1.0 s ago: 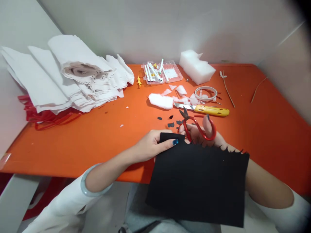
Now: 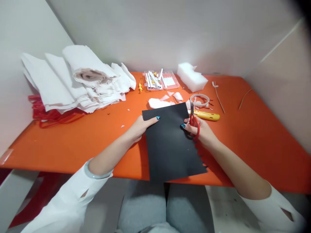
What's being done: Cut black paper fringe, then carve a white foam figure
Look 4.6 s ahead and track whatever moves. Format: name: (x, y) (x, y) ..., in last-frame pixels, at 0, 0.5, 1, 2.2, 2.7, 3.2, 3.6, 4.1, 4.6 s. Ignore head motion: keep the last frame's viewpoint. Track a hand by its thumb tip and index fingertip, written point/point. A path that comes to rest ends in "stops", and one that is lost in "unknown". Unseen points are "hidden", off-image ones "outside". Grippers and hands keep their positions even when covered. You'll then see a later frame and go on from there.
black paper sheet: (172, 142) (149, 144) (150, 148) (150, 151) (150, 151) (149, 150) (150, 153) (151, 152) (160, 142)
red-handled scissors: (193, 120) (201, 137) (199, 140) (197, 144) (197, 145) (196, 143) (196, 144) (196, 143) (192, 131)
left hand: (160, 117)/(160, 116) (152, 119)/(149, 116) (154, 122)/(151, 119) (155, 124)/(152, 121) (155, 124)/(152, 121) (156, 122)/(153, 119) (158, 122)/(155, 120) (158, 121)/(154, 120) (156, 114)/(153, 113)
right hand: (183, 123)/(186, 121) (201, 139)/(196, 145) (198, 146)/(195, 151) (195, 150)/(196, 155) (195, 150)/(195, 156) (194, 148)/(194, 154) (193, 149)/(194, 155) (192, 147)/(192, 153) (190, 133)/(186, 138)

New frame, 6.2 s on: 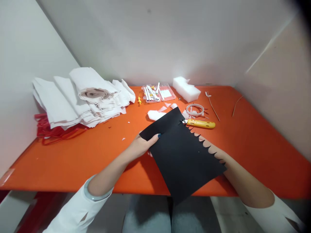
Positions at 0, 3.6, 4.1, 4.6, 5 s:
black paper sheet: (184, 154) (193, 159) (195, 160) (191, 172) (179, 180)
red-handled scissors: (185, 122) hidden hidden (196, 128) (187, 140)
left hand: (160, 136)/(158, 141) (169, 143)/(156, 162) (168, 143)/(159, 164) (166, 140)/(164, 141) (168, 142)/(165, 146)

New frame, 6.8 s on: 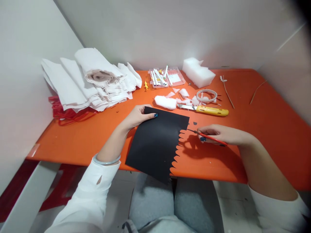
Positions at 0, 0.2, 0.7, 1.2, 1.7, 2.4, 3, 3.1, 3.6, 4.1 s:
black paper sheet: (157, 142) (158, 143) (158, 142) (158, 142) (158, 143) (157, 144) (159, 146) (158, 146) (162, 143) (160, 152)
red-handled scissors: (206, 136) (206, 136) (205, 137) (205, 137) (205, 138) (204, 138) (205, 141) (205, 140) (203, 133) (200, 140)
left hand: (158, 115)/(153, 114) (160, 116)/(154, 114) (160, 116)/(154, 115) (161, 116)/(154, 116) (161, 116)/(155, 116) (161, 117)/(154, 116) (163, 118)/(157, 118) (163, 118)/(156, 118) (161, 115)/(154, 116) (163, 120)/(161, 119)
right hand: (201, 139)/(207, 143) (199, 139)/(202, 143) (199, 140)/(201, 145) (199, 141)/(202, 145) (199, 141)/(202, 145) (199, 143)/(204, 147) (199, 144)/(203, 149) (198, 143)/(202, 149) (197, 136)/(199, 142) (193, 140)/(199, 146)

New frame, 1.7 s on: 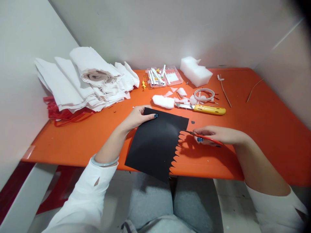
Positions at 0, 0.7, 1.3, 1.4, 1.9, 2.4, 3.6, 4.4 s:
black paper sheet: (156, 143) (155, 144) (157, 146) (156, 146) (160, 143) (158, 152) (164, 169) (164, 164)
red-handled scissors: (202, 137) (201, 137) (203, 140) (203, 139) (200, 133) (198, 139) (194, 139) (194, 140)
left hand: (159, 116)/(153, 116) (159, 116)/(152, 116) (161, 118)/(155, 118) (161, 118)/(154, 118) (159, 115)/(152, 116) (161, 119)/(159, 119) (169, 128)/(166, 131) (170, 129)/(163, 134)
right hand: (197, 140)/(200, 144) (197, 142)/(202, 146) (196, 143)/(200, 148) (196, 143)/(200, 148) (195, 135)/(197, 141) (191, 139)/(197, 145) (188, 142)/(190, 147) (188, 143)/(191, 148)

